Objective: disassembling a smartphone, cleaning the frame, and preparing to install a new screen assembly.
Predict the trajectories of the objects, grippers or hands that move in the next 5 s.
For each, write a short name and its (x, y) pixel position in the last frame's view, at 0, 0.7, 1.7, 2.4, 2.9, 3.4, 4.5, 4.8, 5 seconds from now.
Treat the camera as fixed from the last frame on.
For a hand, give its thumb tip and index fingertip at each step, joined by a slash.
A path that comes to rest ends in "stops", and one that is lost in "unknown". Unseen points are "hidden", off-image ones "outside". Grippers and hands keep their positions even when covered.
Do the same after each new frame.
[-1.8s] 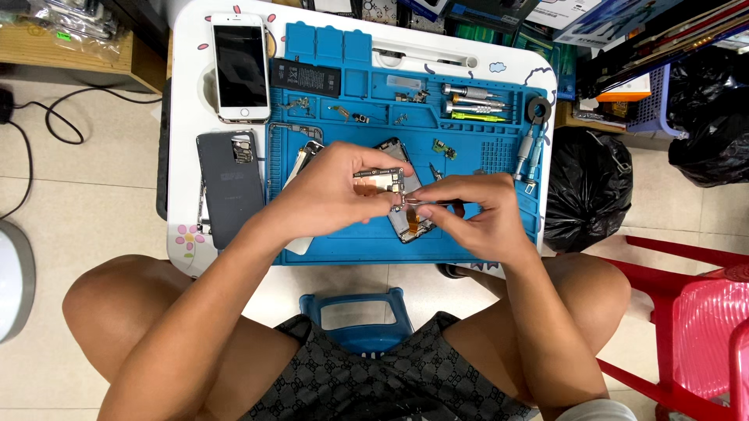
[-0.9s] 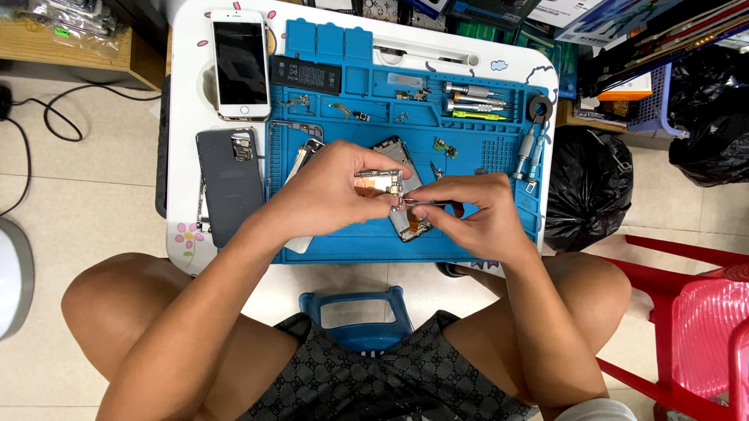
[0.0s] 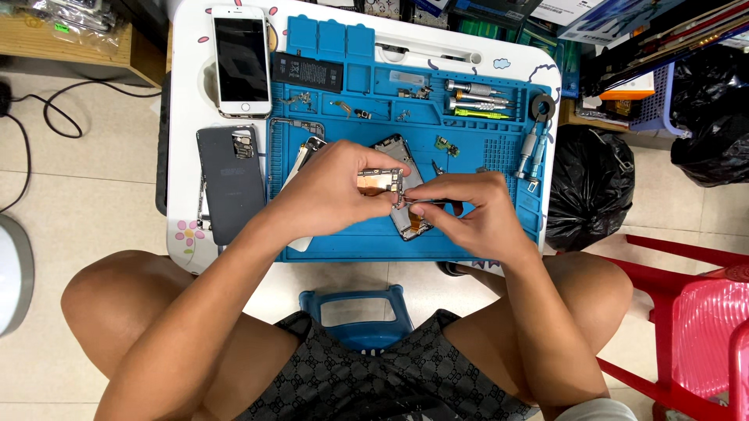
phone logic board: (379, 181) (378, 183) (378, 184) (380, 183) (380, 181) (363, 163) (376, 216) (375, 237) (378, 235)
curved metal tweezers: (434, 201) (433, 204) (434, 206) (435, 205) (433, 203) (462, 171) (436, 185) (447, 179) (467, 173)
gray phone midframe with orange flex cable: (405, 188) (405, 188) (405, 188) (405, 188) (405, 188) (405, 188) (401, 191) (406, 183) (416, 162)
left hand: (390, 195)/(409, 171) (388, 200)/(400, 172) (392, 198)/(405, 173) (392, 197)/(408, 173) (389, 197)/(402, 173) (382, 178)/(388, 151) (379, 219)/(387, 210) (378, 225)/(378, 213) (380, 221)/(380, 208)
right hand: (415, 202)/(404, 196) (412, 203)/(399, 195) (413, 204)/(400, 196) (414, 204)/(402, 197) (413, 202)/(401, 194) (442, 173)/(440, 162) (432, 190)/(437, 185) (442, 178)/(440, 164) (452, 167)/(446, 155)

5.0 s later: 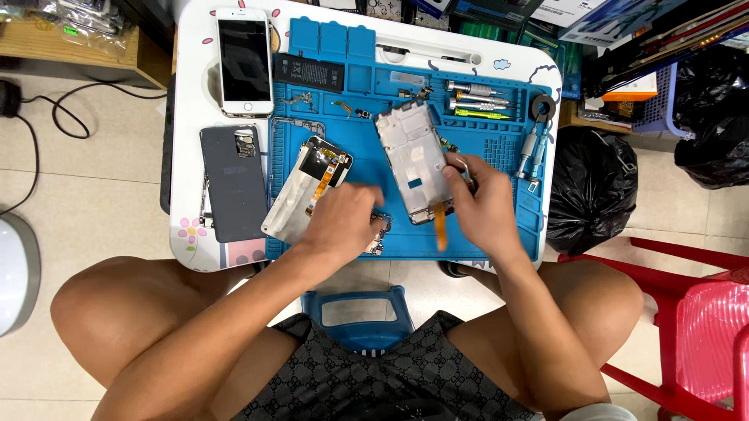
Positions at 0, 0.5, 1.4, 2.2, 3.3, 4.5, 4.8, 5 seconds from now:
curved metal tweezers: (467, 172) (473, 175) (485, 161) (432, 191) (438, 192) stops
gray phone midframe with orange flex cable: (415, 160) (424, 135) (421, 135) (432, 161) stops
left hand: (380, 220)/(381, 207) (391, 154)/(410, 148) (394, 159)/(407, 153) (411, 189)/(423, 176) (408, 192)/(420, 183) stops
right hand: (452, 166)/(446, 155) (442, 173)/(434, 162) (474, 159)/(473, 142) (424, 184)/(420, 186) (418, 186)/(418, 189) stops

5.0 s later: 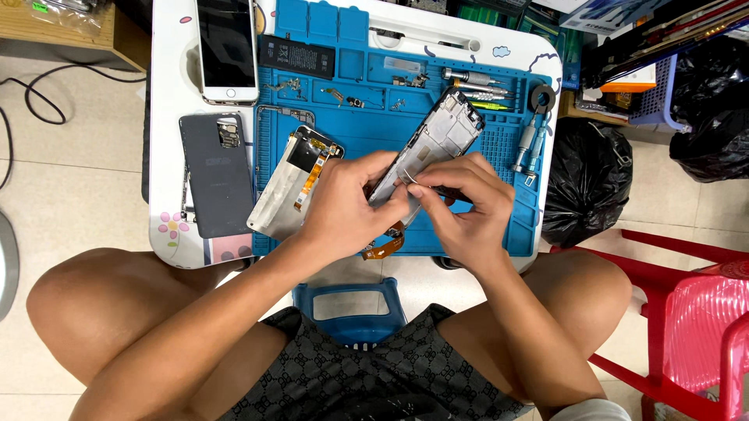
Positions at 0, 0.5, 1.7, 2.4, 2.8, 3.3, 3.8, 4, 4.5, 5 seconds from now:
curved metal tweezers: (435, 189) (435, 191) (438, 188) (440, 191) (443, 187) (469, 188) (490, 183) (482, 183) (470, 179) (456, 181)
gray phone midframe with orange flex cable: (425, 157) (426, 160) (427, 155) (429, 153) (430, 152) (433, 152) (439, 146) (429, 143) (427, 144) (431, 158)
left hand: (403, 186)/(414, 180) (404, 186)/(415, 182) (404, 185)/(414, 183) (405, 186)/(411, 189) (408, 186)/(414, 186) (405, 177)/(419, 172) (399, 165)/(417, 159) (396, 164)/(412, 158) (403, 172)/(420, 158) (408, 185)/(423, 173)
right hand: (411, 179)/(416, 181) (410, 182)/(416, 184) (411, 178)/(416, 180) (411, 177)/(415, 179) (418, 173)/(422, 174) (458, 183)/(462, 176) (478, 178)/(469, 178) (466, 180)/(456, 175) (461, 174)/(472, 159) (441, 173)/(440, 167)

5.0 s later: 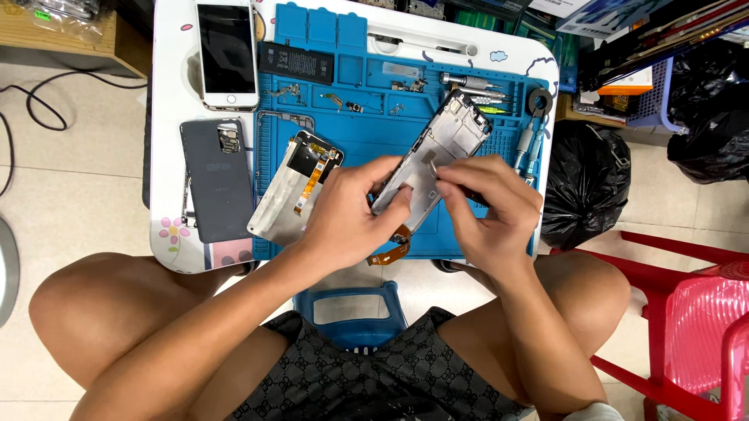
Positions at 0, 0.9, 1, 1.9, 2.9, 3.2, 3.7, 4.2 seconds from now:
curved metal tweezers: (454, 184) (429, 203) (429, 203) (431, 202) (551, 161) (531, 173) (526, 184) (529, 185)
gray phone midframe with orange flex cable: (429, 161) (429, 167) (429, 166) (426, 168) (437, 160) (448, 177) (447, 183) (448, 184)
left hand: (407, 188)/(422, 176) (406, 195)/(422, 186) (405, 195)/(420, 187) (401, 196)/(416, 191) (397, 184)/(418, 181) (405, 192)/(421, 200) (402, 189)/(401, 212) (399, 189)/(392, 214)
right hand: (440, 176)/(438, 170) (417, 196)/(413, 198) (417, 195)/(413, 196) (415, 194)/(411, 195) (556, 168)/(549, 150) (491, 171)/(502, 138) (476, 169)/(485, 166) (478, 172)/(489, 170)

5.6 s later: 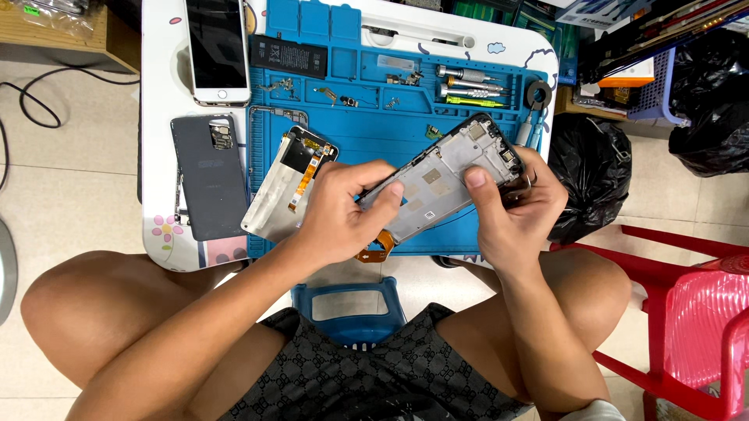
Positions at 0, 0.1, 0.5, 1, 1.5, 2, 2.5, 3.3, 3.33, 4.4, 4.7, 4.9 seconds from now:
curved metal tweezers: (524, 184) (521, 183) (521, 172) (482, 191) (480, 196) (479, 195) (482, 194) (485, 182) (485, 181) (507, 167) stops
gray phone midframe with orange flex cable: (440, 180) (438, 179) (437, 172) (410, 189) (407, 192) (406, 192) (410, 191) (411, 183) (411, 183) (424, 168) stops
left hand: (402, 182)/(395, 211) (399, 180)/(398, 206) (394, 183)/(409, 144) (395, 178)/(405, 177) (387, 176)/(400, 184) (384, 180)/(398, 184) (384, 178)/(401, 180) (393, 182)/(409, 170) (395, 183)/(408, 171) (386, 174)/(402, 141) (387, 157)/(399, 136) (384, 164)/(395, 142)
right hand: (473, 166)/(486, 163) (472, 165)/(483, 161) (476, 155)/(484, 154) (433, 173)/(445, 171) (427, 177)/(440, 175) (427, 180)/(440, 176) (430, 178)/(443, 174) (438, 170)/(449, 168) (437, 171)/(447, 168) (463, 153)/(468, 152) (468, 153)/(473, 151) (465, 159)/(474, 155)

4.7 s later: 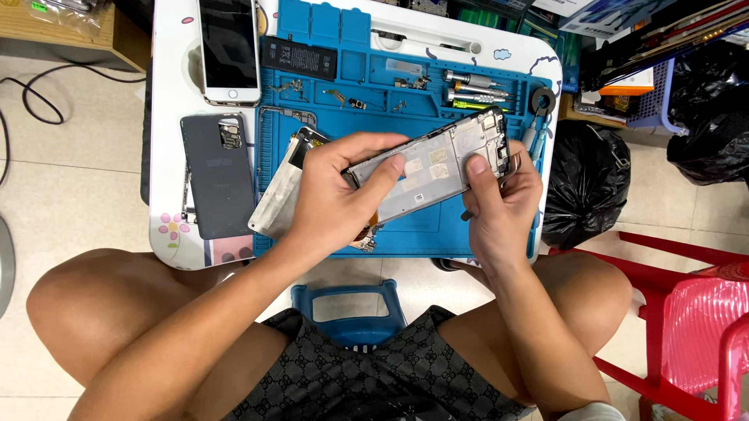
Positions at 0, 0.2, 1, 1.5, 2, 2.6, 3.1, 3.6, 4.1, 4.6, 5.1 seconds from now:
curved metal tweezers: (514, 167) (514, 172) (511, 178) (513, 181) (547, 147) (428, 181) (427, 185) stops
gray phone midframe with orange flex cable: (428, 168) (427, 170) (433, 173) (433, 177) (425, 170) (436, 157) stops
left hand: (398, 160)/(411, 140) (396, 167)/(407, 145) (405, 178)/(412, 165) (416, 171)/(429, 162) (395, 167)/(412, 143) (404, 180)/(415, 144) (407, 188)/(416, 153) stops
right hand: (476, 158)/(481, 156) (473, 163)/(481, 160) (475, 169)/(489, 167) (475, 171)/(487, 171) (549, 155)/(544, 145) (427, 177)/(419, 170) (426, 182)/(422, 182) (428, 185)/(427, 184) (427, 181)/(429, 181) stops

